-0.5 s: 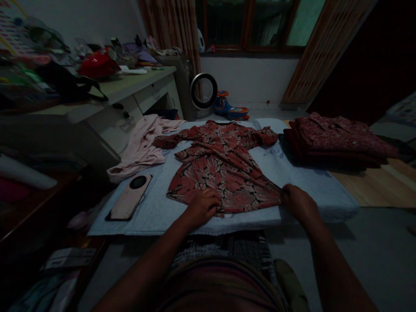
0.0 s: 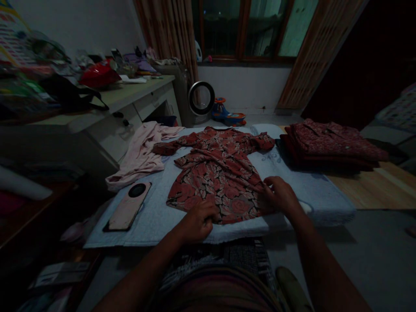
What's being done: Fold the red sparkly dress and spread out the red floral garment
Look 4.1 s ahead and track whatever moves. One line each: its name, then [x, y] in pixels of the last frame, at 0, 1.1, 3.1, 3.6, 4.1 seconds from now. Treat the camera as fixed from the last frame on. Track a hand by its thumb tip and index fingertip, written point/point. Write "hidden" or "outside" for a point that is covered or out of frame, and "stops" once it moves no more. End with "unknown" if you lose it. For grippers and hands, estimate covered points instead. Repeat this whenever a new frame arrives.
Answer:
left hand: [207, 222]/[217, 222] [191, 174]/[186, 165] [186, 150]/[181, 141] [184, 151]/[187, 146] [190, 149]/[192, 143]
right hand: [265, 187]/[262, 184] [274, 176]/[274, 176] [257, 145]/[261, 138] [255, 145]/[255, 145] [253, 144]/[251, 144]

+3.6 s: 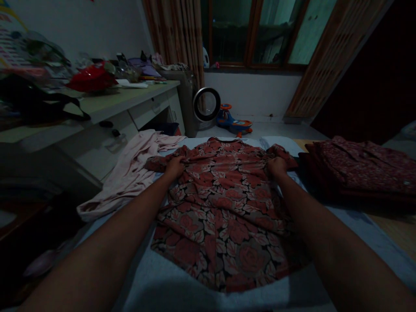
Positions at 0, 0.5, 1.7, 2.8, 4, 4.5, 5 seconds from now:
left hand: [182, 167]/[187, 160] [190, 164]/[193, 156] [163, 219]/[166, 197] [133, 252]/[145, 231] [235, 279]/[232, 279] [229, 210]/[234, 208] [238, 219]/[240, 218]
right hand: [267, 163]/[267, 162] [265, 161]/[262, 160] [230, 212]/[225, 202] [232, 213]/[227, 200] [306, 246]/[299, 234] [317, 240]/[308, 233] [300, 239]/[295, 237]

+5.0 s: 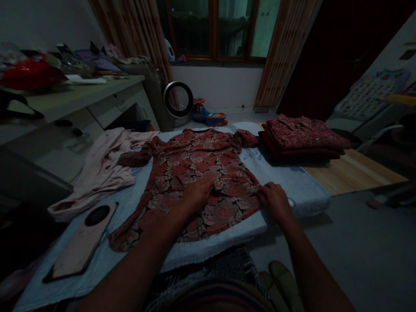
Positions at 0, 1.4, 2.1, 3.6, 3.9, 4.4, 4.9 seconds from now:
left hand: [212, 188]/[215, 188] [179, 198]/[183, 198] [143, 178]/[143, 182] [168, 161]/[168, 157] [156, 167]/[150, 167] [149, 169]/[148, 174] [146, 174]/[147, 174]
right hand: [260, 193]/[257, 193] [242, 162]/[245, 165] [243, 165]/[246, 163] [236, 144]/[238, 143] [239, 157]/[241, 159] [239, 158]/[241, 159] [244, 160]/[246, 161]

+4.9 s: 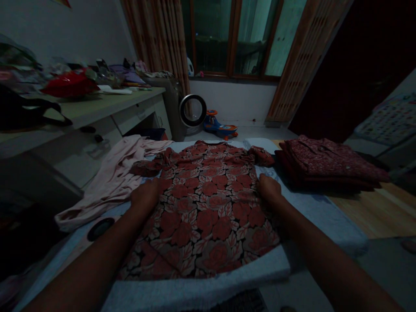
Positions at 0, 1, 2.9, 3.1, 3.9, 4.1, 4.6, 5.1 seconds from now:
left hand: [156, 186]/[156, 186] [169, 170]/[168, 167] [260, 182]/[261, 182] [259, 179]/[260, 177] [258, 190]/[263, 174] [234, 230]/[241, 226] [173, 259]/[184, 244] [149, 231]/[145, 229]
right hand: [259, 181]/[261, 181] [249, 162]/[248, 161] [271, 208]/[275, 211] [273, 214]/[273, 205] [284, 231]/[283, 214] [295, 227]/[291, 218] [261, 245]/[257, 240] [260, 236]/[256, 236]

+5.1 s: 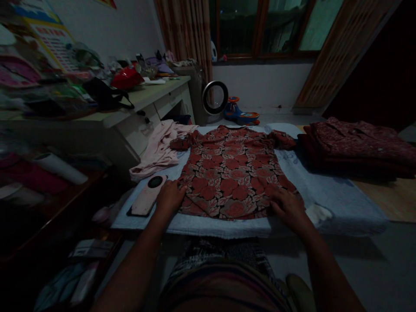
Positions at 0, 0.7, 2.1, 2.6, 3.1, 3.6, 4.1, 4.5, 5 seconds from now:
left hand: [186, 187]/[182, 186] [186, 180]/[186, 175] [230, 222]/[230, 222] [226, 226]/[232, 221] [177, 187]/[179, 179] [181, 176]/[181, 178] [179, 179]/[182, 167] [183, 179]/[186, 169] [182, 176]/[186, 175]
right hand: [272, 202]/[268, 202] [239, 207]/[236, 208] [239, 215]/[238, 217] [236, 214]/[232, 215] [227, 207]/[224, 206] [224, 198]/[223, 205] [227, 201]/[226, 204] [240, 198]/[238, 199] [240, 205]/[238, 201]

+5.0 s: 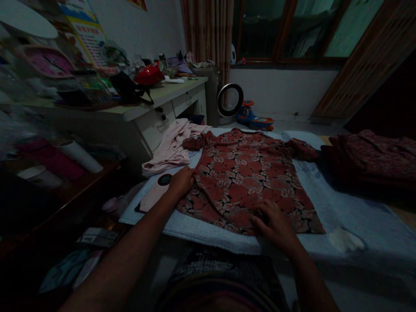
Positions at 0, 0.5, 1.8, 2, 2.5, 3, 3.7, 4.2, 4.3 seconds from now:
left hand: [193, 177]/[196, 176] [191, 172]/[196, 172] [185, 174]/[188, 174] [184, 178]/[187, 178] [179, 194]/[182, 188] [175, 191]/[177, 187] [179, 194]/[182, 186] [184, 195]/[189, 186] [199, 200]/[205, 193]
right hand: [254, 217]/[251, 212] [249, 223]/[248, 221] [236, 215]/[235, 219] [232, 218]/[232, 221] [252, 212]/[251, 212] [255, 214]/[253, 213] [256, 214]/[253, 213] [259, 214]/[255, 211] [267, 213]/[263, 211]

